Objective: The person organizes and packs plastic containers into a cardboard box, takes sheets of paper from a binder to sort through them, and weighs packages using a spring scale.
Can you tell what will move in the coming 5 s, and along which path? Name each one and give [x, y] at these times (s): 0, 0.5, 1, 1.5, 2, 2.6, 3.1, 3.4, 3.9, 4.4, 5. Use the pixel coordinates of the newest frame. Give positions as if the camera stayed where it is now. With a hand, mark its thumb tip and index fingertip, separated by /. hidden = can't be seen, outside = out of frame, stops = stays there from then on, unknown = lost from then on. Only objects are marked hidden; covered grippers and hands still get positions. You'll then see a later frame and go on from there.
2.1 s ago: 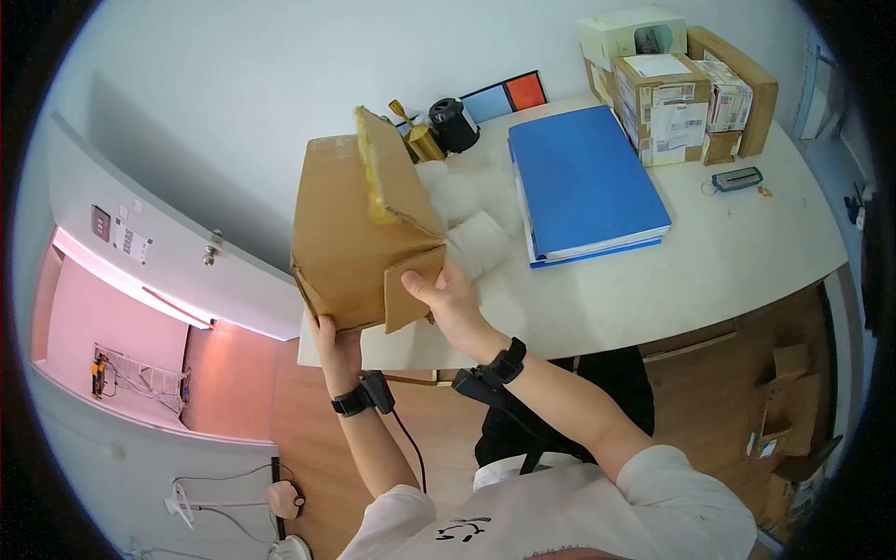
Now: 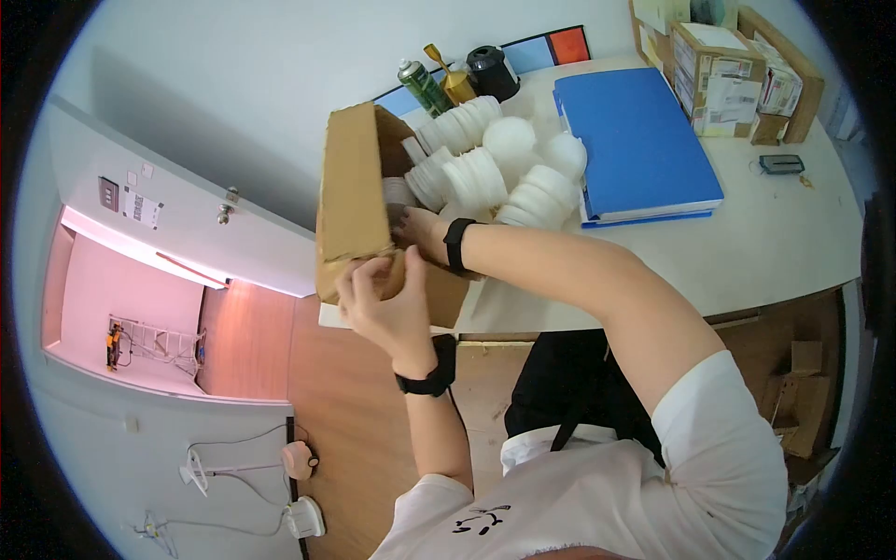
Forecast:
open brown cardboard box: [375, 217] [368, 219] [359, 220] [353, 219] [361, 222] [334, 223] [341, 206] stops
stack of translucent plastic lids: [476, 182] [476, 182] [476, 182] [476, 182] [476, 182] [476, 182] [476, 182] [476, 182] [471, 146] [475, 160] [470, 160]
stack of wide white plastic lids: [538, 200] [538, 200] [538, 200] [538, 200] [538, 200] [538, 200] [538, 200] [549, 215] [522, 192] stops
stack of small translucent plastic containers: [396, 193] [396, 193] [377, 213] [396, 175] [414, 185] [429, 181] stops
left hand: [410, 254]/[384, 263] [374, 268]/[357, 279] [372, 272]/[354, 284] [387, 279]/[367, 289] [334, 268]/[320, 281] [267, 278]/[275, 275] [279, 295]/[283, 301] [479, 282]/[433, 232] [487, 162]/[441, 127] [474, 162]/[438, 131] [466, 174]/[443, 138]
right hand: [420, 256]/[403, 242] [426, 206]/[408, 178] [385, 206]/[373, 187] [370, 174]/[384, 168] [411, 167]/[417, 152] [423, 160]/[423, 155] [445, 175]/[442, 141] [579, 242]/[556, 167] [511, 101]/[520, 85] [496, 184]/[476, 123] [490, 185]/[458, 134]

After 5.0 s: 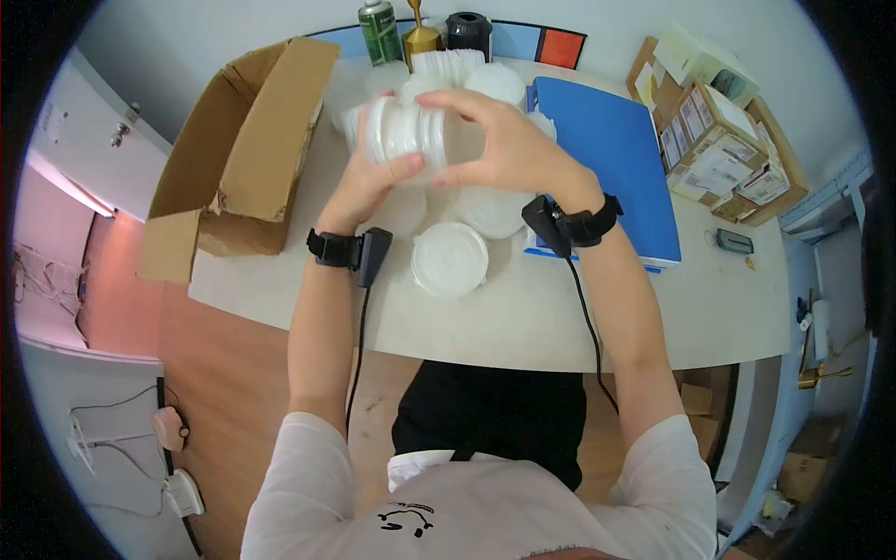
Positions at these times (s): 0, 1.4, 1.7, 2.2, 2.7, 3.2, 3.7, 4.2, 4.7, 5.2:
stack of small white plastic lids: [449, 259] [449, 259] [449, 259] [449, 259] [432, 223] [413, 186] [430, 163] [413, 178] [429, 211] [419, 223]
thin bunch of white plastic lids: [381, 132] [368, 139] [368, 136] [372, 135] [345, 181] [333, 210] [385, 182] [381, 186] [372, 229] [387, 237]
stack of translucent plastic lids: [423, 137] [431, 138] [422, 140] [419, 149] [415, 172] hidden hidden hidden hidden hidden
left hand: [415, 155]/[393, 98] [393, 144]/[378, 101] [400, 155]/[373, 95] [415, 161]/[379, 98] [369, 196]/[338, 151] [389, 254]/[326, 178] [423, 234]/[384, 141] [428, 225]/[373, 136] [407, 256]/[372, 169] [430, 272]/[396, 183]
right hand: [444, 178]/[424, 99] [423, 185]/[422, 90] [418, 192]/[410, 98] [423, 187]/[418, 103] [432, 284]/[406, 227] [413, 230]/[404, 157] [413, 208]/[403, 141] [410, 215]/[396, 138] [435, 254]/[399, 170] [426, 262]/[395, 192]

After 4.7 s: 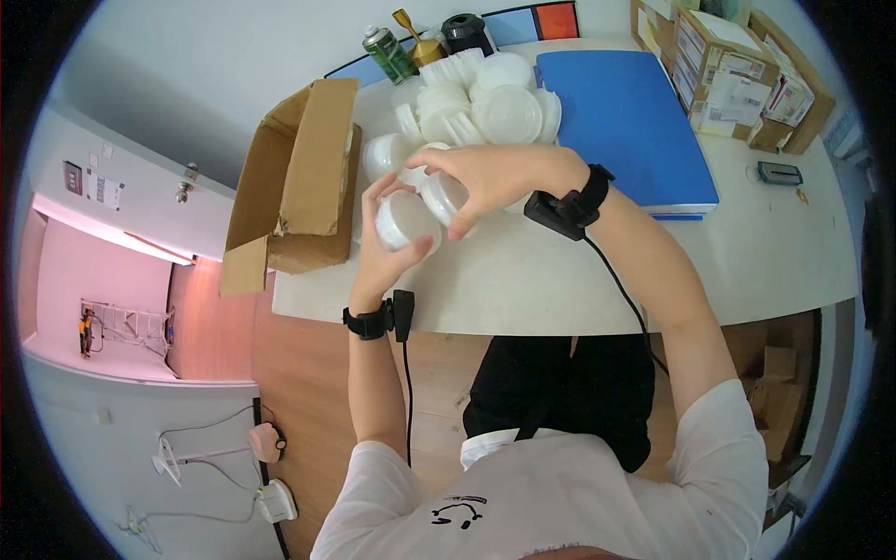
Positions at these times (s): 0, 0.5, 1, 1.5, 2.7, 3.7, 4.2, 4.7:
stack of small white plastic lids: [444, 199] [439, 210] [461, 219] [457, 255] [432, 258] stops
thin bunch of white plastic lids: [406, 224] [418, 228] [423, 220] [406, 223] [386, 198] [355, 201] stops
bunch of clear round lids: hidden hidden hidden [501, 118] [501, 118] [501, 118] [488, 123] [471, 106]
left hand: [436, 241]/[396, 175] [458, 252]/[415, 182] [461, 256]/[415, 187] [486, 298]/[464, 230] [409, 212]/[365, 183] [391, 269]/[349, 227] [397, 256]/[364, 206] [473, 169]/[426, 94]
right hand: [457, 234]/[417, 171] [449, 243]/[419, 190] [507, 232]/[477, 186] [492, 233]/[461, 194] [479, 210]/[468, 174] [403, 230]/[365, 188] [495, 156]/[475, 86] [466, 147]/[472, 74]

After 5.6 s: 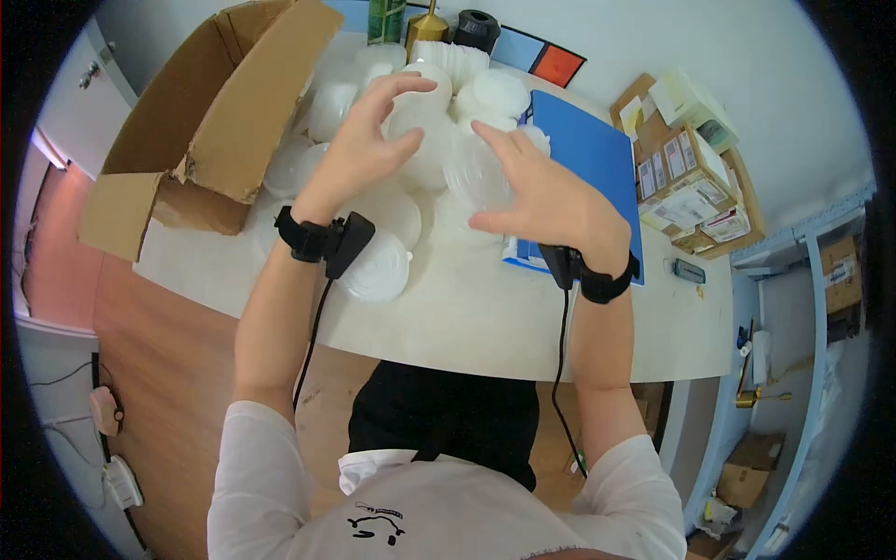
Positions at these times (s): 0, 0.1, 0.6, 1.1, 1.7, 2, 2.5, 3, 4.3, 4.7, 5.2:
bunch of clear round lids: [476, 174] [480, 187] [452, 193] [503, 195] [470, 168] [497, 169] [491, 207] [492, 188] [470, 140] [472, 149] [464, 143]
left hand: [423, 133]/[430, 86] [415, 122]/[419, 80] [430, 123]/[431, 91] [468, 215]/[482, 158] [466, 244]/[479, 122] [451, 203]/[472, 116] [435, 140]/[443, 98] [459, 167]/[464, 107] [463, 174]/[460, 85] [470, 190]/[473, 92] [465, 183]/[467, 91]
right hand: [481, 223]/[480, 131] [483, 232]/[473, 142] [467, 259]/[473, 176] [523, 232]/[526, 172] [470, 220]/[485, 131] [498, 207]/[503, 133] [498, 201]/[505, 143] [495, 229]/[491, 152] [490, 192]/[504, 93] [479, 206]/[486, 100] [478, 204]/[486, 99]

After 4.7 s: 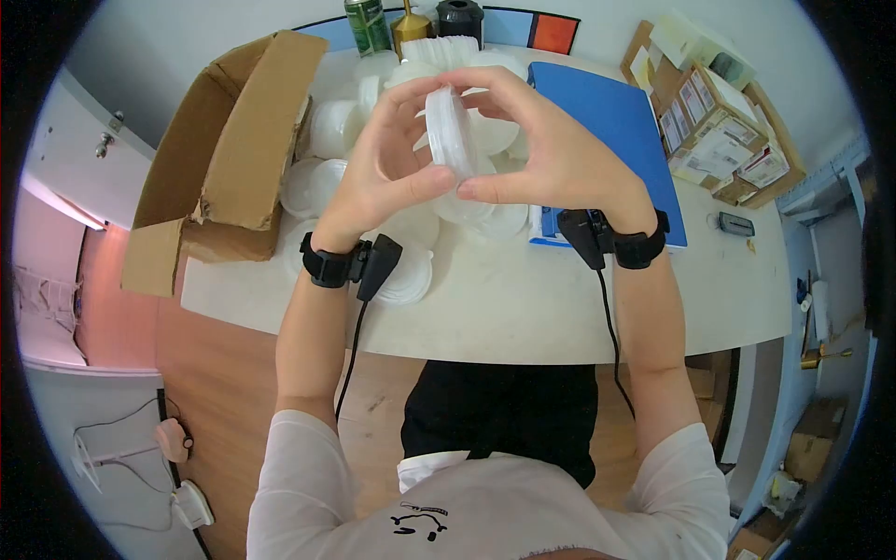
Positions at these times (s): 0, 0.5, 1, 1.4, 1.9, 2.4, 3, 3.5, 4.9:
bunch of clear round lids: [449, 134] [442, 130] [434, 125] [431, 121] [437, 126] [390, 108] [419, 130] [437, 143] [441, 148]
clear round plastic lid: [462, 204] [462, 204] [462, 204] [462, 204] [462, 204] [456, 186] [491, 146] [511, 151] [455, 147]
left hand: [450, 175]/[439, 79] [445, 169]/[434, 79] [435, 155]/[421, 70] [435, 156]/[417, 70] [448, 166]/[429, 74] [396, 100]/[375, 61] [409, 125]/[421, 74] [447, 147]/[439, 90] [425, 141]/[449, 91]
right hand: [467, 190]/[448, 82] [467, 188]/[450, 82] [458, 183]/[453, 71] [456, 179]/[452, 65] [450, 188]/[440, 75] [460, 215]/[446, 128] [493, 173]/[481, 97] [503, 171]/[516, 125] [466, 124]/[458, 97]

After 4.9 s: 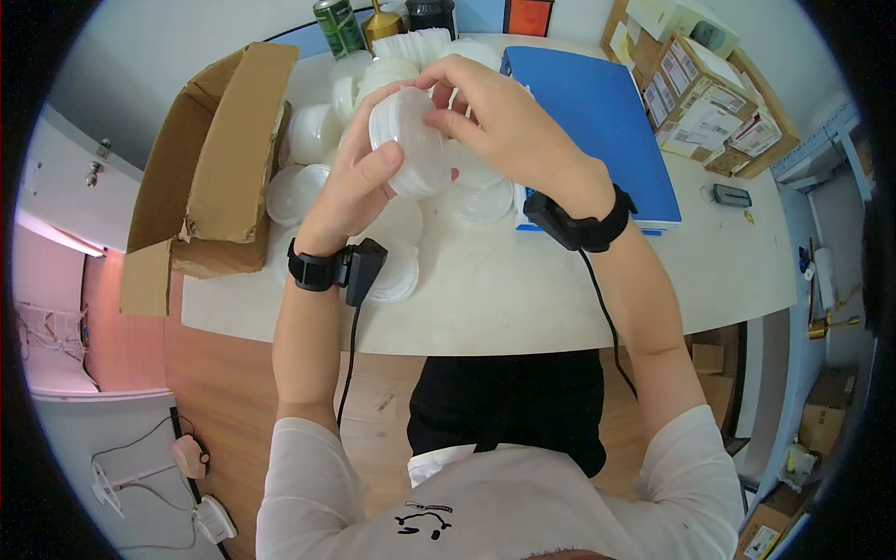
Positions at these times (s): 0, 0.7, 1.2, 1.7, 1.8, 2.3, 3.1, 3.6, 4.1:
bunch of clear round lids: [410, 143] [380, 125] [404, 137] [405, 134] [394, 129] [376, 130] [380, 128] [387, 132] [398, 130]
clear round plastic lid: hidden [462, 155] [475, 117] [450, 73] [409, 119] hidden hidden hidden hidden
clear round plastic lid: hidden hidden hidden [492, 164] [491, 163] [485, 161] [463, 170] [485, 125] [433, 125]
left hand: [388, 138]/[415, 85] [362, 109]/[378, 67] [392, 122]/[409, 81] [381, 108]/[404, 80] [366, 104]/[393, 81] [379, 126]/[379, 70] [386, 131]/[378, 68] [381, 136]/[393, 72] [407, 147]/[402, 84]
right hand: [434, 115]/[424, 89] [482, 182]/[461, 120] [488, 139]/[478, 90] [454, 85]/[456, 79] [413, 139]/[418, 109] [487, 159]/[486, 109] [480, 201]/[456, 136] [485, 159]/[472, 82] [435, 166]/[420, 65]

